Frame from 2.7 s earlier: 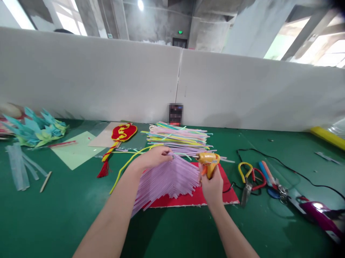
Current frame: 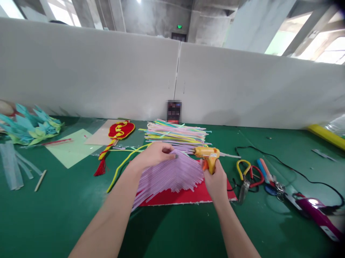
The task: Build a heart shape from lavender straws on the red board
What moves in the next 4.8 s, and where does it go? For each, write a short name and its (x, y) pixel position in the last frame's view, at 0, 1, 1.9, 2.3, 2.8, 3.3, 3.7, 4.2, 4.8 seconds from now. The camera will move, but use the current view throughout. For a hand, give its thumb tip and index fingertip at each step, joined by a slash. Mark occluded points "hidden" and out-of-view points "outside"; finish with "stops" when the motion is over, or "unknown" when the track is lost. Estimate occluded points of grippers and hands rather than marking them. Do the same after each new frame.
left hand: (178, 156)/(172, 159) (182, 163)/(193, 152) (179, 161)/(185, 144) (179, 163)/(187, 143) (178, 163)/(187, 143) (177, 163)/(187, 143) (178, 163)/(187, 143) (177, 162)/(184, 142) (175, 160)/(182, 140)
right hand: (202, 164)/(206, 165) (197, 165)/(199, 164) (200, 162)/(209, 166) (201, 164)/(207, 167) (202, 164)/(205, 165) stops

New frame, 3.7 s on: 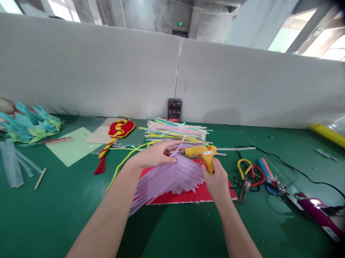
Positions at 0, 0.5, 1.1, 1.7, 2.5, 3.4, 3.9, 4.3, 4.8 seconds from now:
lavender straw woven piece: (171, 176) (170, 175) (168, 173) (166, 171) (163, 168) (161, 167) (159, 167) stops
left hand: (178, 162)/(188, 142) (177, 161)/(185, 140) (175, 159)/(182, 139) (171, 157)/(179, 137) (168, 155)/(175, 133) (166, 154)/(173, 133) (163, 153)/(171, 132) stops

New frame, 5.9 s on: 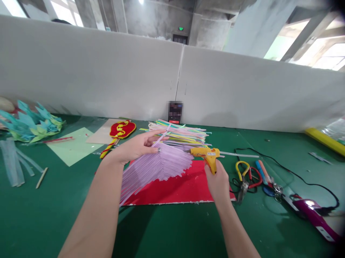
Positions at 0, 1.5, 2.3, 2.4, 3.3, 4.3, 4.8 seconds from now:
lavender straw woven piece: (157, 165) (155, 162) (164, 164) (164, 163) (167, 166) (168, 162) (168, 160)
yellow hot glue gun: (208, 154) (209, 155) (209, 162) stops
left hand: (163, 151)/(168, 131) (159, 149)/(165, 129) (167, 149)/(171, 124) (168, 147)/(171, 124) (169, 149)/(168, 148) (169, 144)/(170, 140) (167, 141)/(171, 132)
right hand: (207, 165)/(207, 165) (209, 165)/(209, 165) (194, 172)/(192, 158) (192, 170)/(190, 158) (208, 145)/(204, 144) (204, 147)/(202, 149) (202, 147)/(200, 150)

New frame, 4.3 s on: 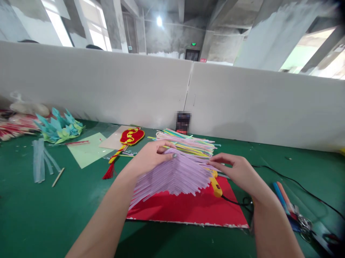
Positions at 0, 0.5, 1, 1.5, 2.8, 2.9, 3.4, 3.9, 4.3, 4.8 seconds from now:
lavender straw woven piece: (172, 175) (172, 173) (171, 173) (171, 172) (177, 183) (178, 185) (182, 195) (181, 196) (181, 195) (177, 187)
left hand: (174, 156)/(175, 151) (173, 152)/(177, 143) (172, 152)/(176, 146) (172, 151)/(175, 145) (179, 160)/(184, 157) (181, 163)/(185, 160) (186, 173)/(193, 171) (185, 172)/(190, 167) (185, 173)/(189, 166) (181, 165)/(184, 161)
right hand: (211, 162)/(209, 164) (209, 162)/(207, 165) (211, 161)/(204, 161) (208, 164)/(201, 161) (204, 166)/(199, 168) (203, 169)/(198, 171) (201, 183)/(195, 181) (199, 183)/(195, 182) (198, 181)/(192, 177) (206, 168)/(202, 171)

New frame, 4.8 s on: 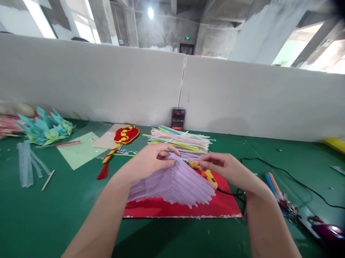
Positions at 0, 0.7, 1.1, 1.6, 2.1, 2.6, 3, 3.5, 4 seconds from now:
lavender straw woven piece: (172, 183) (172, 168) (172, 168) (173, 168) (173, 169) (173, 169) (168, 165) (167, 165) (171, 163)
left hand: (175, 162)/(178, 157) (172, 151)/(174, 144) (171, 150)/(173, 144) (173, 151)/(175, 143) (173, 151)/(176, 143) (172, 151)/(175, 144) (167, 146)/(169, 140) (166, 143)/(166, 137) (165, 141)/(167, 143)
right hand: (200, 163)/(197, 167) (193, 156)/(192, 155) (192, 156)/(189, 155) (191, 155)/(189, 157) (189, 156)/(188, 158) (188, 156)/(186, 158) (203, 150)/(197, 156) (201, 155)/(198, 159) (204, 153)/(205, 160)

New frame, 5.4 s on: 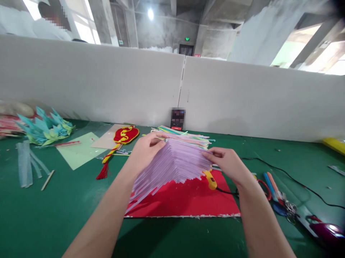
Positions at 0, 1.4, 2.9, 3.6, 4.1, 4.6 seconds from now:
lavender straw woven piece: (172, 163) (172, 165) (177, 167) (178, 166) stops
left hand: (165, 143)/(169, 139) (166, 144)/(169, 139) (174, 146)/(179, 145) (175, 147)/(175, 152) (174, 146)/(178, 146) (176, 147)/(179, 150)
right hand: (202, 153)/(203, 159) (202, 153)/(202, 159) (198, 156)/(198, 160) (197, 158)/(195, 160) stops

